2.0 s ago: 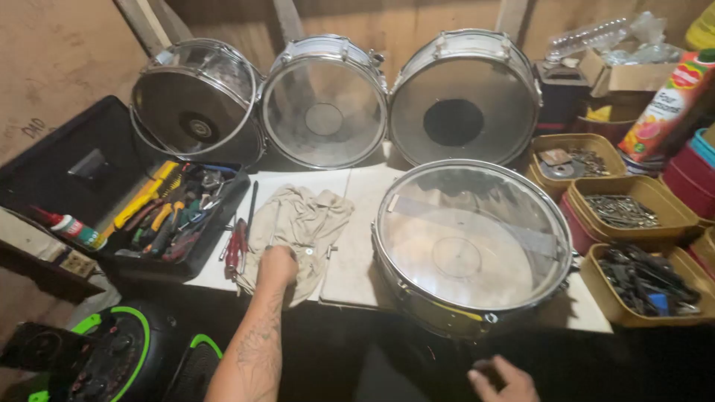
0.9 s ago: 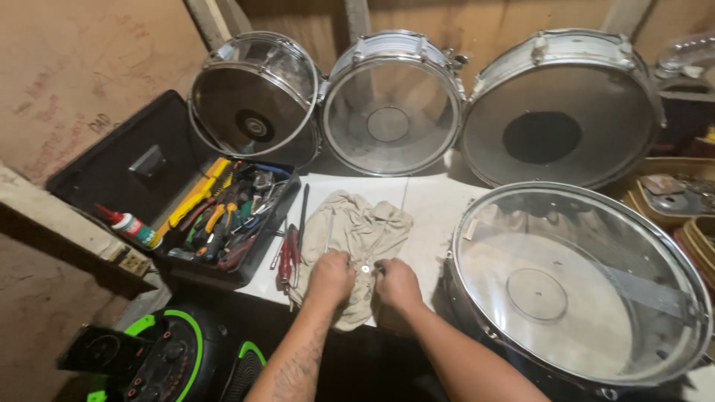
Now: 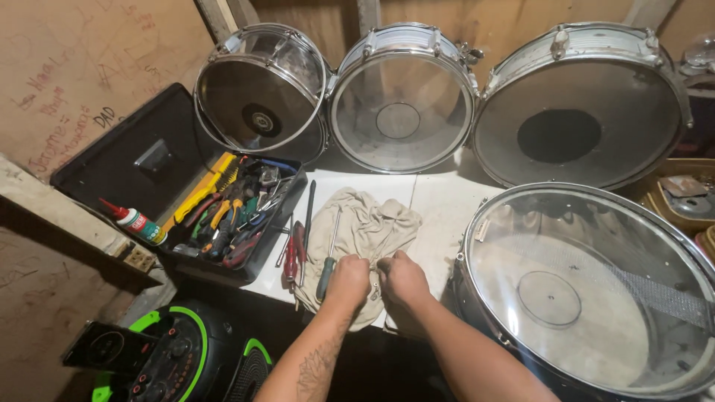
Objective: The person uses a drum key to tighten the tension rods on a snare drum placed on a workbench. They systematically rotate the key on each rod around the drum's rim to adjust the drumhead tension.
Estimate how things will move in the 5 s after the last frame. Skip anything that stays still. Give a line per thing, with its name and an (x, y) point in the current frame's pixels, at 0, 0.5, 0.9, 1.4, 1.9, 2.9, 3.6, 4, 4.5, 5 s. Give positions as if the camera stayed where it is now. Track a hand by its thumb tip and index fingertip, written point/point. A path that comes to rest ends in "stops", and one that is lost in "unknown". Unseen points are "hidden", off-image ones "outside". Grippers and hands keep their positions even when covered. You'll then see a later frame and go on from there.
snare drum with clear head and dark shell: (587, 296) (587, 296) (587, 296) (587, 296) (587, 296) (587, 296) (570, 292) (565, 286) (627, 291) (623, 292)
small metal washer: (367, 267) (365, 265) (365, 248) hidden hidden hidden hidden hidden hidden hidden
black drum lug with tension rod: (383, 265) (387, 259) (375, 244) (390, 327) (464, 360) outside outside hidden hidden hidden
left hand: (362, 270)/(362, 276) (365, 267)/(365, 264) (366, 251)/(365, 246) (391, 336)/(385, 319) (467, 361)/(473, 350) (523, 345)/(527, 342) (493, 372)/(486, 352) outside (639, 392)/(646, 395) (670, 396)/(658, 390)
right hand: (380, 274)/(378, 268) (383, 258)/(383, 254) (368, 233)/(370, 237) (393, 326)/(393, 328) (468, 365)/(458, 345) outside outside outside outside/(651, 399) (640, 401)/(643, 399)

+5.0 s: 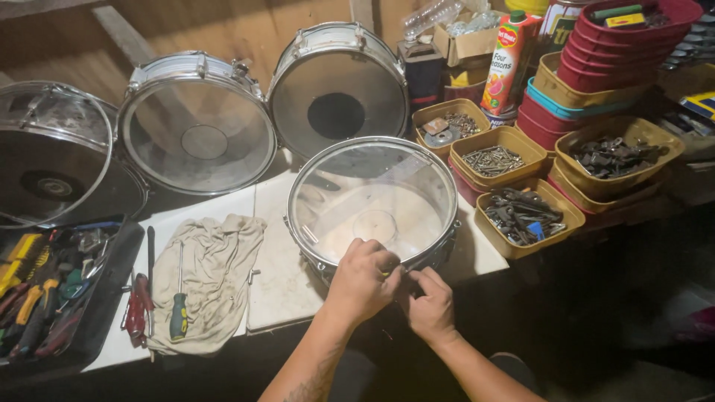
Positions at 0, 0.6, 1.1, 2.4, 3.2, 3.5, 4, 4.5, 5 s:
silver T-shaped drum key: (252, 274) (252, 274) (252, 274) (252, 274) hidden hidden hidden (391, 258) (398, 257)
left hand: (401, 269)/(395, 269) (398, 269)/(397, 268) (398, 270)/(400, 266) (390, 272)/(399, 265) (268, 244)/(270, 234) (255, 278)/(260, 276) (250, 255)/(248, 254) (392, 258)/(382, 265) (399, 258)/(381, 264)

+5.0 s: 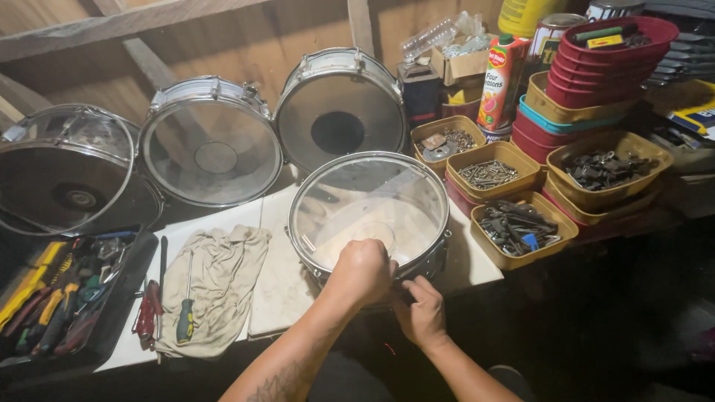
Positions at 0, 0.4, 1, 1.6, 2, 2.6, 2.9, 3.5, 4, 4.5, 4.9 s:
left hand: (391, 264)/(374, 270) (383, 279)/(401, 274) (379, 263)/(395, 259) (394, 266)/(365, 263) (397, 260)/(372, 260) (386, 270)/(394, 264) (398, 256)/(368, 256) (389, 274)/(393, 265) (389, 270)/(375, 264) (387, 271)/(376, 271) (402, 258)/(367, 259)

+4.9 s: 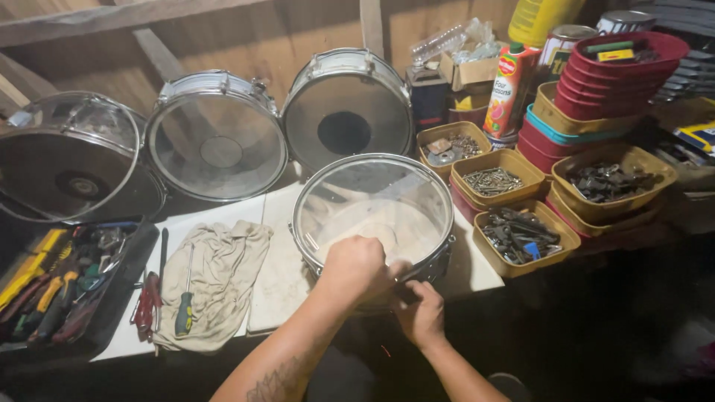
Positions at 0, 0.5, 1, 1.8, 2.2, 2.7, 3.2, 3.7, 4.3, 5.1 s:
snare drum with clear head and dark shell: (372, 226) (372, 226) (371, 225) (348, 230) stops
silver T-shaped drum key: hidden (390, 267) (290, 279) hidden hidden (340, 271) (339, 274) (336, 273) hidden hidden
left hand: (404, 262)/(369, 262) (394, 276)/(393, 279) (310, 279)/(306, 277) (337, 297)/(329, 288) (330, 279)/(329, 261) (348, 272)/(344, 260) (339, 292)/(332, 286) (340, 289)/(333, 284) (341, 276)/(329, 268) (353, 257)/(329, 291)
right hand: (392, 298)/(397, 292) (391, 293)/(396, 293) (393, 294)/(404, 286) (417, 283)/(417, 272) (347, 296)/(355, 285) (346, 293)/(344, 291) (343, 294)/(347, 292) (348, 293)/(348, 292) stops

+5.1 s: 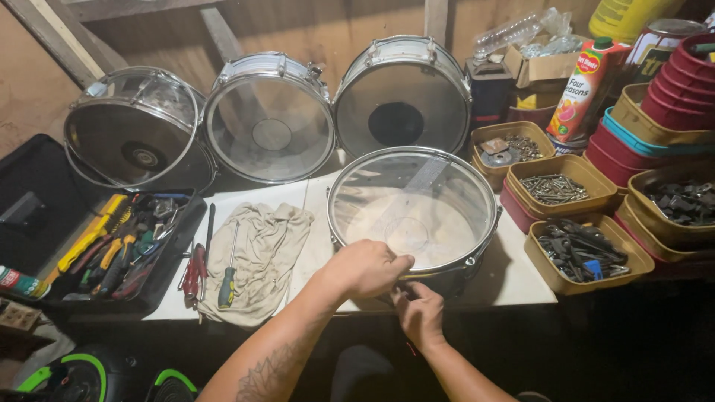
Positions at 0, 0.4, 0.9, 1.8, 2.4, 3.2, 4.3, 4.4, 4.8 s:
silver T-shaped drum key: hidden (398, 270) (376, 230) (322, 282) stops
left hand: (411, 257)/(382, 289) (406, 250)/(386, 276) (389, 239)/(383, 224) (393, 271)/(388, 276) (387, 277)/(385, 273) (421, 301)/(423, 294) (448, 296)/(426, 290) (440, 300)/(427, 286) (432, 295)/(428, 285)
right hand: (394, 288)/(392, 289) (392, 286)/(392, 288) (403, 289)/(399, 283) (400, 285)/(398, 283) (389, 290)/(393, 285) (430, 310)/(434, 306) stops

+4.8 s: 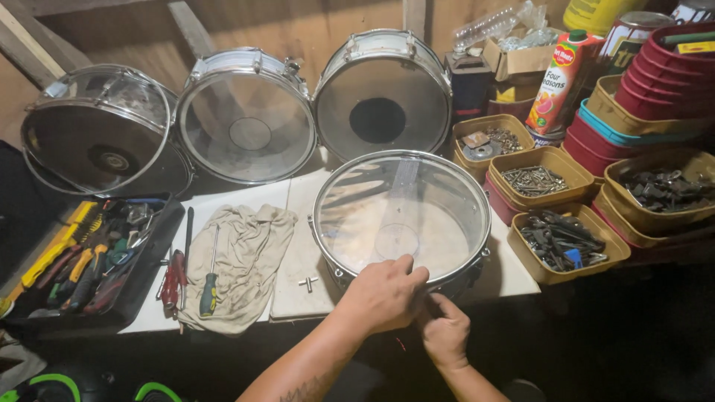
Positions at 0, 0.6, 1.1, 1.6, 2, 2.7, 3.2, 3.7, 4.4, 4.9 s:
left hand: (419, 293)/(414, 282) (426, 300)/(414, 280) (426, 289)/(414, 286) (436, 294)/(412, 285) (436, 293)/(413, 287) (433, 284)/(408, 293) (440, 291)/(408, 285) (435, 292)/(414, 280) (427, 291)/(410, 284) (423, 302)/(418, 295)

